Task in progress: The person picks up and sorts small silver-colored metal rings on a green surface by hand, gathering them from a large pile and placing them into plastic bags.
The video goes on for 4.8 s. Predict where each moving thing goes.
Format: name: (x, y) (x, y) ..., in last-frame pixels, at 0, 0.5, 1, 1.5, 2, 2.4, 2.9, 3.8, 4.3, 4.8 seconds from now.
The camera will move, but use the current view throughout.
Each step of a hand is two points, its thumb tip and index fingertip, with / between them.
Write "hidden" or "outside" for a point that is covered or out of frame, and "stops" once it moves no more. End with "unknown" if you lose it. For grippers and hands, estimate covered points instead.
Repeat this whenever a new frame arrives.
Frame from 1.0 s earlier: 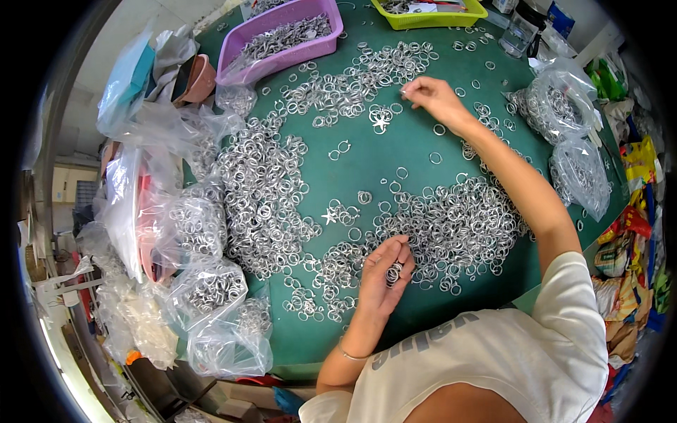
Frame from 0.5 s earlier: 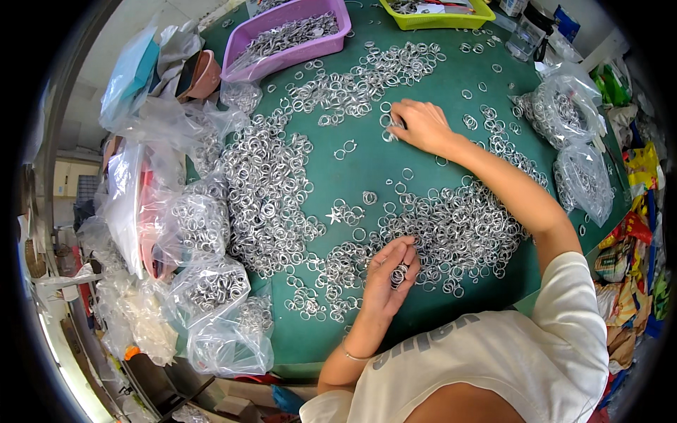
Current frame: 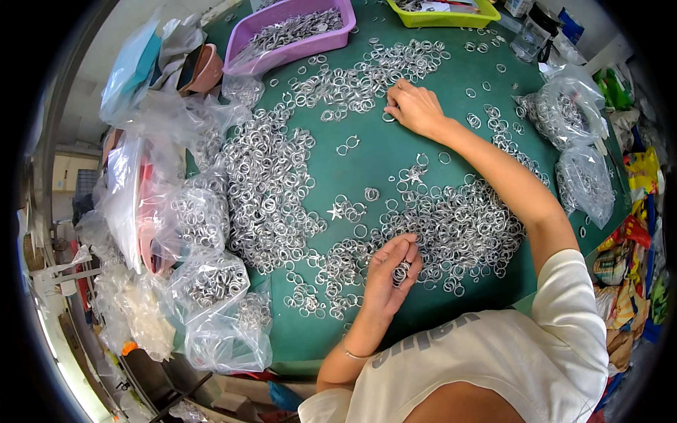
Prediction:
handful of silver rings: (402, 272) (402, 274) (393, 289) (399, 308) (415, 314) (424, 320) (421, 319) (371, 323) (368, 328) (363, 327)
small bunch of silver rings: hidden hidden hidden hidden hidden hidden hidden (390, 278) (374, 291) (383, 279)
single silver ring: (388, 116) (388, 119) (461, 163) hidden hidden hidden hidden hidden hidden hidden
left hand: (404, 242)/(414, 235) (404, 244)/(414, 238) (393, 262)/(405, 253) (400, 282)/(414, 280) (415, 285)/(432, 290) (429, 290)/(442, 299) (426, 292)/(440, 299) (352, 301)/(368, 303) (355, 305)/(369, 307) (352, 305)/(364, 308)
right hand: (387, 111)/(396, 103) (388, 113)/(397, 106) (450, 127)/(458, 147) (438, 272)/(438, 265) (456, 285)/(460, 278) (451, 310)/(448, 299) (447, 280)/(450, 273) (391, 272)/(394, 286) (376, 268)/(356, 274) (362, 261)/(361, 272)

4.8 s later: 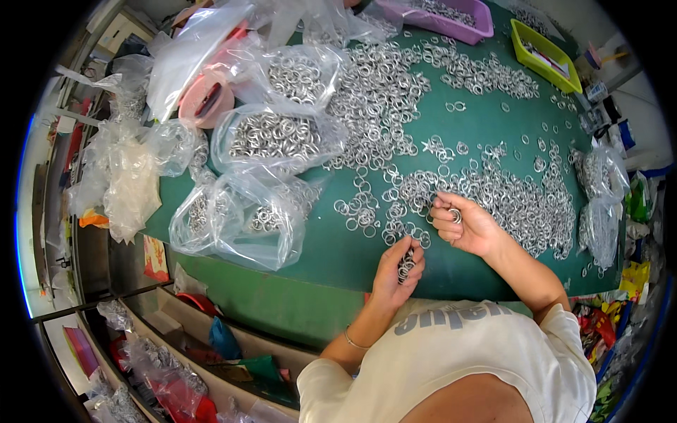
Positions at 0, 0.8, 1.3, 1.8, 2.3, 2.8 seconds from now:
handful of silver rings: (405, 264) (404, 260) (413, 262) (389, 273) (382, 277) hidden
small bunch of silver rings: (454, 216) (442, 199) (433, 188) (188, 156) hidden hidden
left hand: (403, 237)/(415, 244) (400, 234)/(413, 240) (411, 234)/(423, 241) (383, 247)/(396, 251) (376, 248)/(388, 252) (439, 239)/(448, 249)
right hand: (442, 193)/(437, 202) (422, 135)/(417, 131) (431, 182)/(429, 180) (189, 157)/(187, 147) (183, 253)/(156, 226) (424, 388)/(362, 357)

